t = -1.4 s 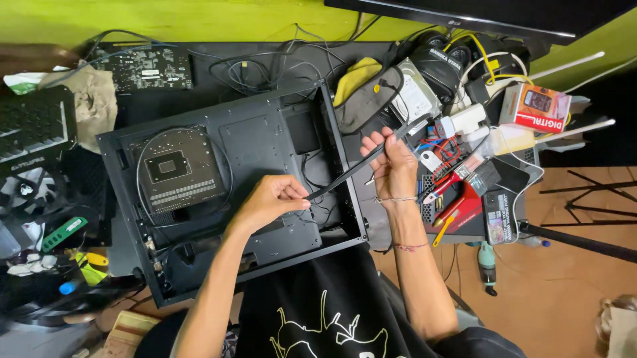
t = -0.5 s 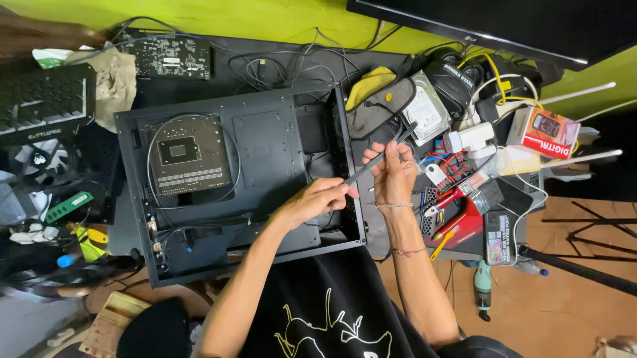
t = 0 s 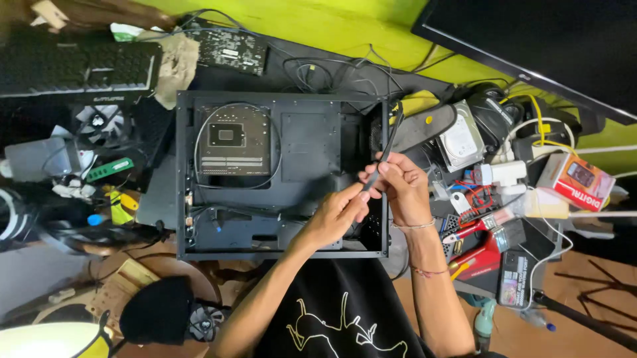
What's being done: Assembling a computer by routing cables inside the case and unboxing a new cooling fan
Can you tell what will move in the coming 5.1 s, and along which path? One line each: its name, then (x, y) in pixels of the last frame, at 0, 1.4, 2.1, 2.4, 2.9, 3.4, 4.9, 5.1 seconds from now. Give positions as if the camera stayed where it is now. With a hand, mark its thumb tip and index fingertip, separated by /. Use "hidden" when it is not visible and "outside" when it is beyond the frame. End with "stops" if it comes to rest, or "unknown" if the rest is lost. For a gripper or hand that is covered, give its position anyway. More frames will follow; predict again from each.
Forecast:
flat black cable bundle: (372, 180) (268, 293) (294, 262) (291, 272) (295, 298) stops
open cardboard box: hidden hidden hidden hidden hidden (192, 323) (268, 213) (269, 221)
left hand: (366, 196)/(370, 203) (295, 304)/(297, 296) (299, 275)/(294, 261) (305, 281)/(302, 273) (281, 318)/(273, 302) outside/(255, 353) (267, 290)/(263, 286) (266, 296)/(264, 293)
right hand: (381, 164)/(377, 156) (289, 307)/(274, 303) (307, 278)/(304, 263) (311, 299)/(309, 281) outside outside (284, 229)/(285, 221) (285, 240)/(288, 232)

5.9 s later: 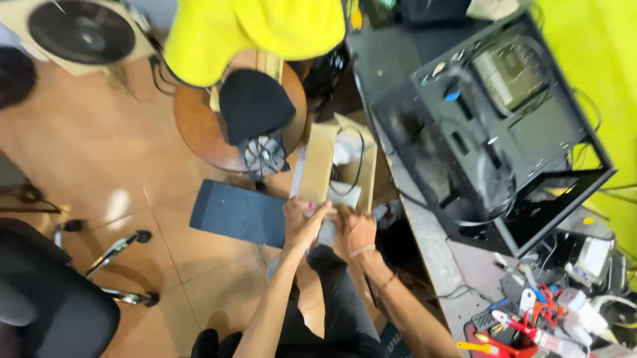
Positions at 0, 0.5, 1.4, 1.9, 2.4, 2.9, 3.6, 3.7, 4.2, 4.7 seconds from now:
open cardboard box: (336, 167) (310, 185) (203, 174) (202, 135) (212, 130) (219, 142) (236, 138) (237, 138) (237, 157) (239, 152)
left hand: (338, 205)/(320, 205) (296, 198)/(265, 209) (205, 183)/(157, 191) (190, 143)/(169, 161) (219, 143)/(190, 164) (260, 177)/(231, 191) (288, 154)/(270, 164) (283, 160)/(266, 171) (262, 182)/(240, 188) (260, 179)/(237, 182)
right hand: (334, 218)/(339, 212) (342, 241)/(340, 241) (250, 210)/(249, 214) (248, 170)/(251, 163) (265, 173)/(259, 138) (307, 206)/(313, 179) (347, 220)/(347, 193) (345, 221)/(346, 194) (314, 138)/(314, 122) (278, 77)/(285, 74)

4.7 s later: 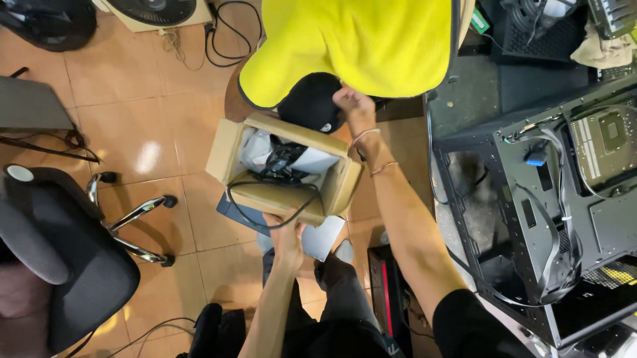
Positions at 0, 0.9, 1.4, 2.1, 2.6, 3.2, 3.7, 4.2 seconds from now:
open cardboard box: (285, 167) (284, 144) (278, 151) stops
black cooling fan with white blades: (368, 148) (368, 148) (368, 148) (368, 148) (368, 148) (347, 184) (364, 189) (395, 247)
black knit beanie: (313, 102) (332, 95) stops
left hand: (303, 206)/(277, 200) (319, 177)/(295, 180) (352, 199)/(324, 190) (350, 205)/(344, 193) (350, 204)/(346, 194) (347, 205)/(343, 196) (355, 215)/(353, 205) (361, 282)/(351, 258)
right hand: (340, 92)/(347, 88) (378, 178)/(372, 178) (387, 202)/(382, 199) (360, 186)/(360, 183) (356, 169)/(363, 157) (343, 190)/(357, 176) (366, 191)/(375, 185) (412, 241)/(420, 234)

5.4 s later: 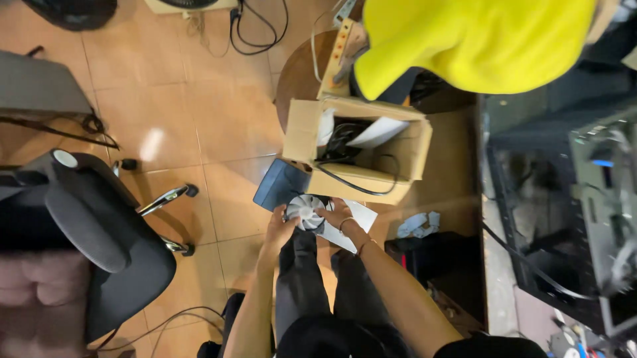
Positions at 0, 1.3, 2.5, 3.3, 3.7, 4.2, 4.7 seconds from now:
black cooling fan with white blades: (307, 212) (310, 199) stops
left hand: (300, 218)/(286, 206) (336, 170)/(337, 159) (317, 162)/(319, 138) (336, 141)/(322, 129) (335, 126)/(325, 121) (329, 127)/(320, 114) (335, 129)/(327, 121)
right hand: (316, 211)/(328, 199) (445, 155)/(437, 156) (330, 124)/(323, 117) (338, 130)/(337, 111) (339, 125)/(337, 111) (336, 123)/(334, 114) (335, 123)/(343, 125)

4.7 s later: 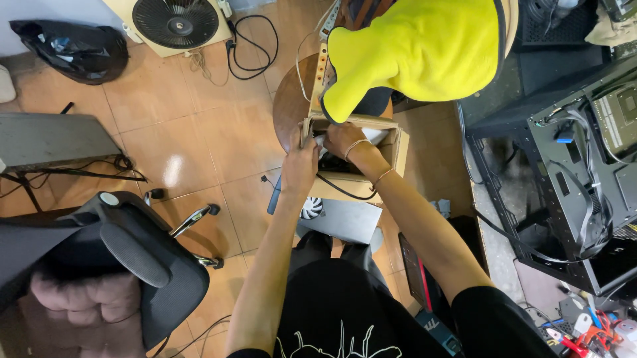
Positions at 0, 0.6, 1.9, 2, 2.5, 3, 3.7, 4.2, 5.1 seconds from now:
white zip tie: hidden hidden hidden hidden hidden hidden (347, 152) (384, 157) (525, 227)
left hand: (319, 149)/(312, 144) (319, 151)/(313, 149) (329, 158)/(322, 154) (328, 157)/(321, 153) (324, 150)/(318, 149) (327, 152)/(320, 145) (321, 149)/(319, 135) (323, 141)/(325, 122) (544, 253)/(543, 247)
right hand: (323, 140)/(331, 140) (319, 146)/(319, 146) (330, 160)/(332, 154) (328, 159)/(331, 154) (331, 150)/(331, 147) (334, 151)/(340, 147) (347, 142)/(351, 139) (386, 157)/(391, 158) (520, 263)/(528, 261)

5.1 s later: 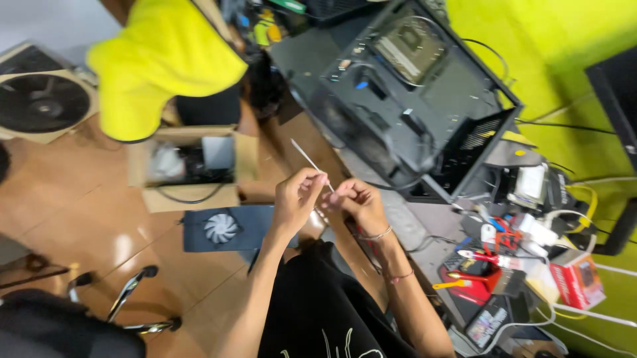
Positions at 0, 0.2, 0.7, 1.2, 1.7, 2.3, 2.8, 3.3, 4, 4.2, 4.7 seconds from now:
flat black cable bundle: (403, 164) (403, 164) (403, 164) (420, 160) (418, 157) (426, 159) (455, 160) (461, 155) (474, 147) (474, 150) (468, 156)
white zip tie: (312, 164) (391, 174) (471, 205) (476, 166) (459, 139) (466, 144) (540, 148) (544, 132) (554, 126) (546, 124) (517, 128)
left hand: (325, 179)/(327, 175) (393, 197)/(395, 196) (439, 183)/(441, 179) (434, 156)/(435, 149) (436, 161)/(431, 158) (460, 155)/(452, 155) (486, 161)/(481, 150) (472, 128)/(471, 135) (480, 121)/(476, 124) (483, 122)/(480, 122) (486, 119)/(482, 120)
right hand: (331, 197)/(337, 193) (381, 211)/(384, 205) (465, 227)/(464, 223) (476, 196)/(472, 189) (463, 160)/(455, 161) (453, 165)/(473, 168) (487, 163)/(511, 168) (496, 154)/(521, 154) (522, 145)/(535, 155) (520, 147)/(534, 155) (502, 156)/(512, 160)

